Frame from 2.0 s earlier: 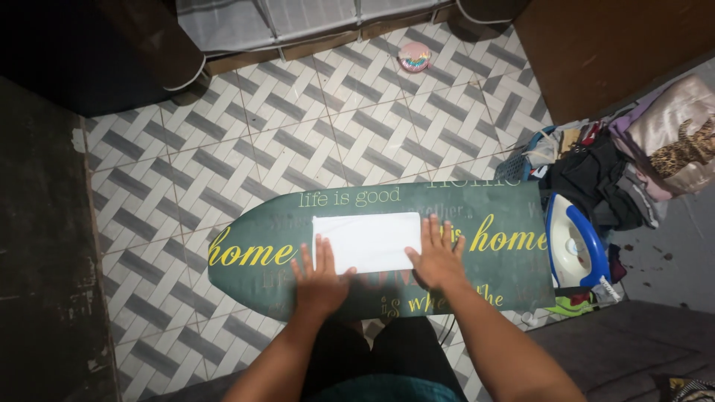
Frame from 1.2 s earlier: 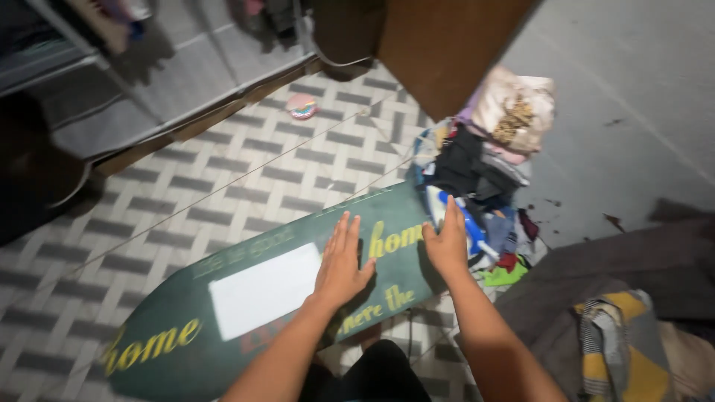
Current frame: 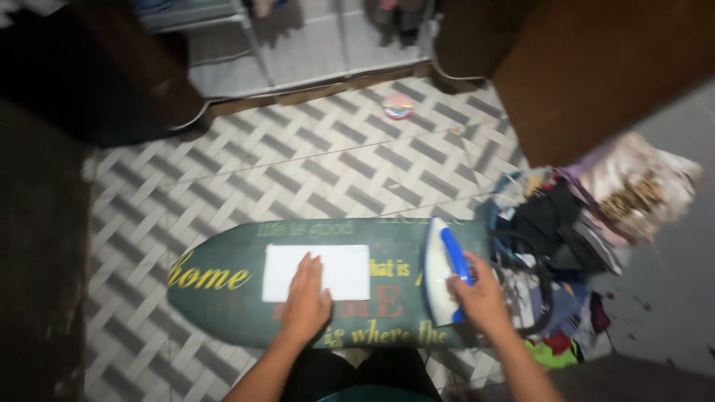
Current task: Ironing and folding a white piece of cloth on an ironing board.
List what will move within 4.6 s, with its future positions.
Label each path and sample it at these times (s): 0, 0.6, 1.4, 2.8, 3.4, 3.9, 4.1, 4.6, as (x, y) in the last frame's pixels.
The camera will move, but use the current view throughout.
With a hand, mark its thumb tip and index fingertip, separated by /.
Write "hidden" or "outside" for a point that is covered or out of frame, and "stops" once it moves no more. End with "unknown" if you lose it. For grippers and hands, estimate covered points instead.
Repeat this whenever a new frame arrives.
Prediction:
blue and white iron: (447, 271) (321, 264) (370, 258) (281, 285) (270, 278) (261, 289) (299, 285) (349, 284)
left hand: (326, 292)/(318, 257) (279, 305)/(293, 274) (273, 306)/(290, 272) (256, 303)/(254, 288) (248, 297)/(250, 293) (236, 297)/(245, 295) (249, 300)/(250, 288) (304, 305)/(304, 286)
right hand: (452, 279)/(463, 255) (315, 270)/(326, 239) (372, 256)/(387, 231) (282, 287)/(291, 255) (271, 282)/(280, 251) (265, 292)/(273, 259) (300, 292)/(311, 259) (352, 288)/(364, 259)

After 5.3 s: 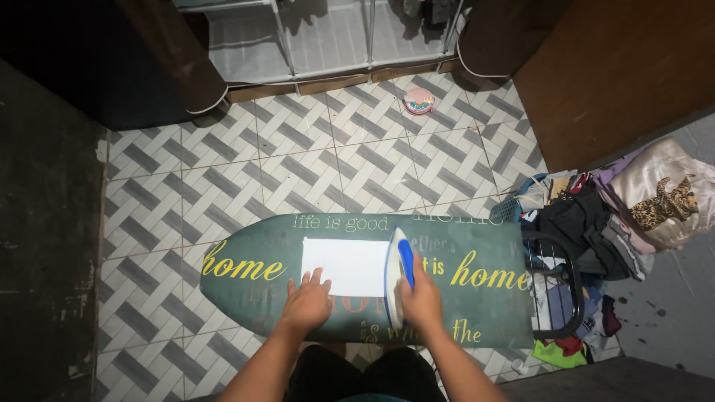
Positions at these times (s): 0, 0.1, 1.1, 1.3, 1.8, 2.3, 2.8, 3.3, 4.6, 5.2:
white folded cloth: (352, 268) (352, 268) (352, 268) (352, 268) (352, 268) (352, 268) (350, 255) (407, 298) (449, 262) (449, 262)
blue and white iron: (401, 276) (407, 284) (545, 279) (568, 284) (559, 286) (555, 277) (555, 277) (555, 277) (550, 279) (498, 272)
left hand: (329, 300)/(329, 281) (329, 299)/(329, 282) (484, 278)/(486, 250) (521, 285)/(522, 256) (485, 292)/(490, 265) (345, 293)/(340, 279) (306, 272)/(311, 262) (356, 274)/(358, 274) (489, 276)/(484, 248) (390, 269)/(393, 255)
right hand: (404, 280)/(417, 252) (409, 286)/(423, 258) (535, 288)/(553, 262) (558, 293)/(575, 268) (554, 294)/(570, 271) (397, 295)/(389, 272) (398, 283)/(391, 271) (466, 292)/(461, 294) (542, 278)/(555, 257) (483, 265)/(495, 241)

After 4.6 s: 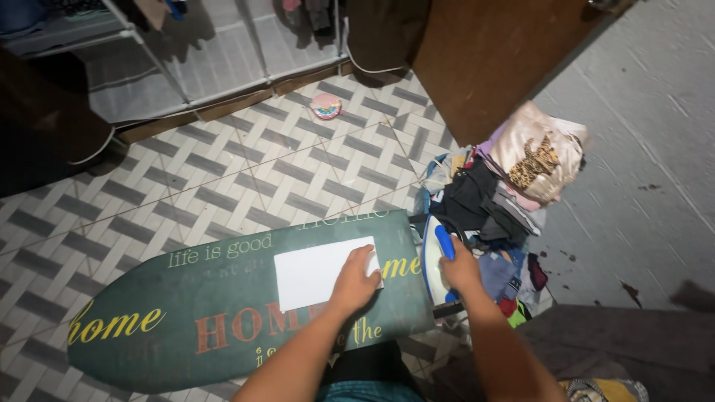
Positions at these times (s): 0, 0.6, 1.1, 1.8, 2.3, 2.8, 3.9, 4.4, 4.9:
blue and white iron: (440, 259) (360, 271) (336, 284) (370, 261) (376, 252) (308, 261) (279, 291) (340, 270) (388, 263)
left hand: (378, 272)/(370, 245) (288, 288)/(291, 273) (295, 304)/(300, 289) (293, 320)/(298, 292) (292, 309)/(296, 292) (266, 320)/(276, 305) (265, 321)/(278, 296) (288, 314)/(298, 290) (291, 306)/(291, 292)
right hand: (444, 258)/(454, 234) (366, 263)/(378, 236) (346, 275)/(352, 248) (377, 249)/(386, 227) (382, 243)/(391, 219) (315, 252)/(325, 229) (293, 287)/(297, 259) (346, 264)/(356, 242) (390, 255)/(400, 234)

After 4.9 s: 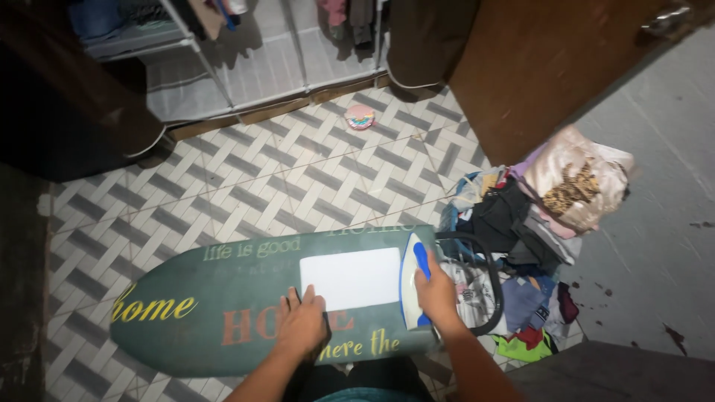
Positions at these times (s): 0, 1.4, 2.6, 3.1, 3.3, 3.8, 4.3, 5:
white folded cloth: (351, 280) (344, 277) (72, 368) outside outside outside outside outside
blue and white iron: (418, 279) (467, 273) (467, 273) hidden hidden hidden hidden hidden
left hand: (318, 317)/(318, 303) (312, 282)/(311, 285) (50, 341)/(69, 326) outside outside outside outside outside
right hand: (418, 271)/(428, 250) (381, 268)/(385, 265) (220, 279)/(227, 270) (45, 380)/(68, 362) (30, 401)/(50, 383) outside outside/(6, 236) outside

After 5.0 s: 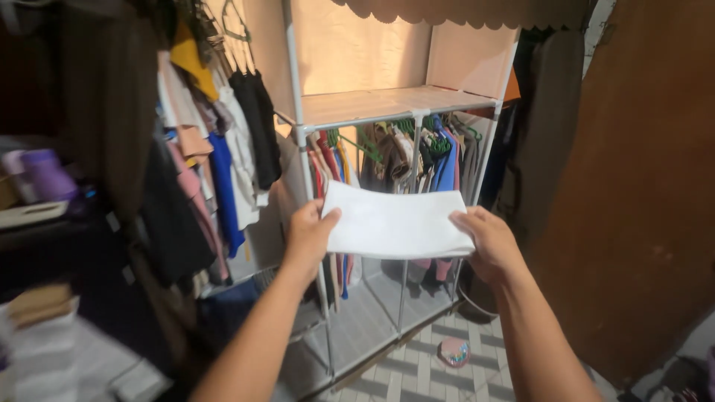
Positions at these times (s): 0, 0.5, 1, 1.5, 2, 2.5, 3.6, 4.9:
white folded cloth: (395, 223) (401, 116) (392, 99) (387, 105) (377, 112) (378, 113) (396, 102) hidden
left hand: (338, 211)/(338, 205) (367, 86)/(363, 78) (363, 79)/(358, 71) (356, 95)/(348, 91) (348, 103)/(343, 104) (343, 104)/(337, 107) (473, 92)/(463, 82) outside
right hand: (457, 214)/(454, 218) (435, 127)/(431, 124) (408, 107)/(401, 111) (415, 111)/(408, 111) (403, 110)/(401, 107) (406, 114)/(403, 112) (486, 103)/(480, 98) unknown

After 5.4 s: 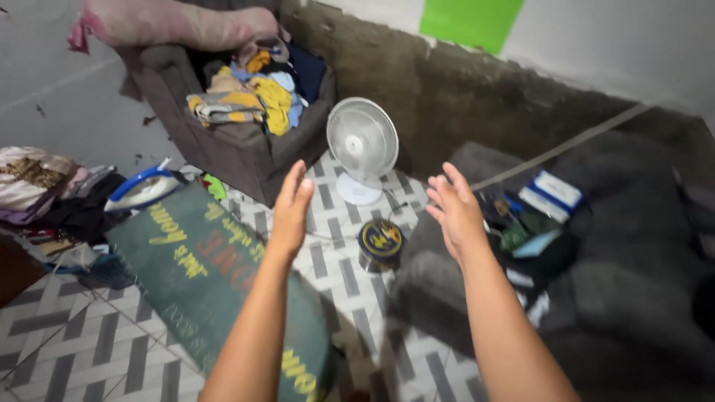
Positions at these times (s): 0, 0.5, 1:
left hand: (307, 183)/(302, 163) (343, 154)/(331, 143) (280, 137)/(269, 132)
right hand: (442, 179)/(445, 165) (443, 137)/(442, 131) (372, 106)/(372, 102)

